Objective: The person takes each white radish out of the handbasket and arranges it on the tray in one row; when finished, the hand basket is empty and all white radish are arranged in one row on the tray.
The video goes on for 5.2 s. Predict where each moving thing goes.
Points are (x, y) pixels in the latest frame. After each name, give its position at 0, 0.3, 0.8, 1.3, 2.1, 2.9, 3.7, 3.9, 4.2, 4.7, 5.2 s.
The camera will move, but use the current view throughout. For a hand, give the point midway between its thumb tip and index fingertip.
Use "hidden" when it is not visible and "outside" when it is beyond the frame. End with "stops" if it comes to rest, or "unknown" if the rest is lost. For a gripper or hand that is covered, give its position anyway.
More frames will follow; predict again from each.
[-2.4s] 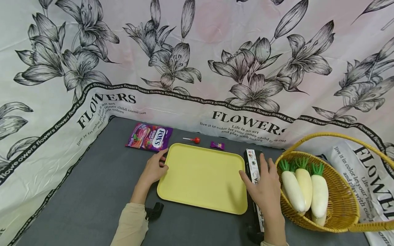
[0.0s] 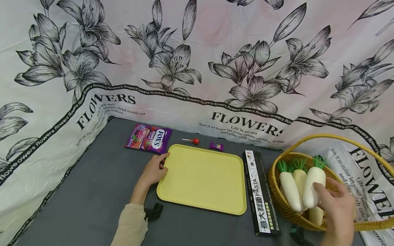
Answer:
white radish with green top: (313, 185) (297, 180) (283, 174) (262, 166) (228, 162) (200, 168) (185, 175) (181, 176) (179, 175) (176, 173) (175, 173)
right hand: (323, 178) (308, 174) (293, 168) (272, 160) (236, 155) (208, 159) (191, 165) (188, 166) (185, 166) stops

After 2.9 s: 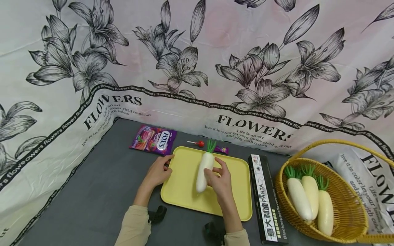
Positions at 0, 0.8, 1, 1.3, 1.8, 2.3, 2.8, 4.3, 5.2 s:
white radish with green top: (205, 171) (190, 177) (185, 179) (184, 177) (181, 176) stops
right hand: (213, 162) (196, 168) (193, 169) (190, 168) (186, 167) (188, 167) (207, 160) (302, 171) (295, 177)

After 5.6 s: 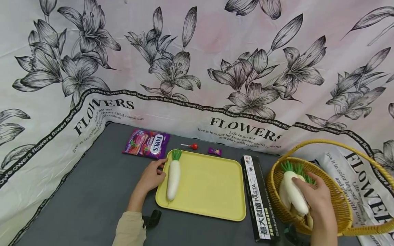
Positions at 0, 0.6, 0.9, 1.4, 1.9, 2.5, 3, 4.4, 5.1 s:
white radish with green top: (295, 192) (283, 187) (276, 184) (266, 180) (254, 177) (239, 178) (225, 177) (186, 181) (184, 181)
right hand: (302, 172) (294, 171) (286, 169) (276, 167) (264, 163) (246, 163) (231, 163) (192, 169) (192, 169)

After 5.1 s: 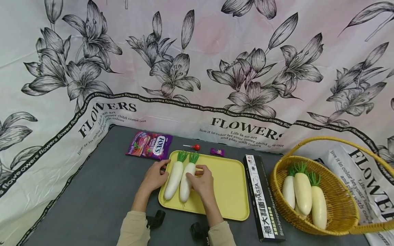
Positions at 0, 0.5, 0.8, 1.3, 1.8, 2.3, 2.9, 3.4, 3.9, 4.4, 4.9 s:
right hand: (194, 169) (195, 169) (200, 168) (194, 172) (196, 172) (193, 175) (198, 171) (223, 164) (257, 157) (282, 157) (308, 164)

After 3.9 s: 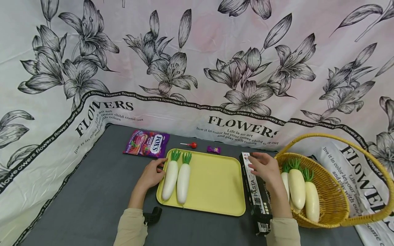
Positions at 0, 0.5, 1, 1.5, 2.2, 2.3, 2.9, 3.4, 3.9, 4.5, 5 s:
cream radish with green top: (297, 188) (297, 188) (297, 188) (296, 188) (296, 184) (295, 182) (282, 177) (259, 174) (224, 175) (197, 184) (195, 185)
right hand: (253, 154) (277, 154) (302, 160) (300, 174) (303, 170) (303, 169) (294, 165) (270, 161) (232, 161) (204, 169) (201, 171)

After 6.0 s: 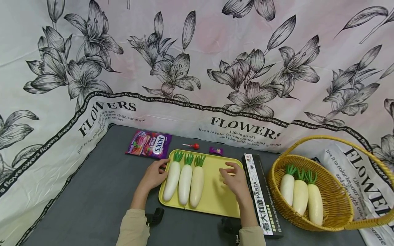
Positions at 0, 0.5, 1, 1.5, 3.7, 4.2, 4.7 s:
cream radish with green top: (315, 204) (315, 204) (315, 204) hidden hidden hidden (307, 182)
right hand: (225, 165) (249, 160) (273, 158) (298, 164) unknown

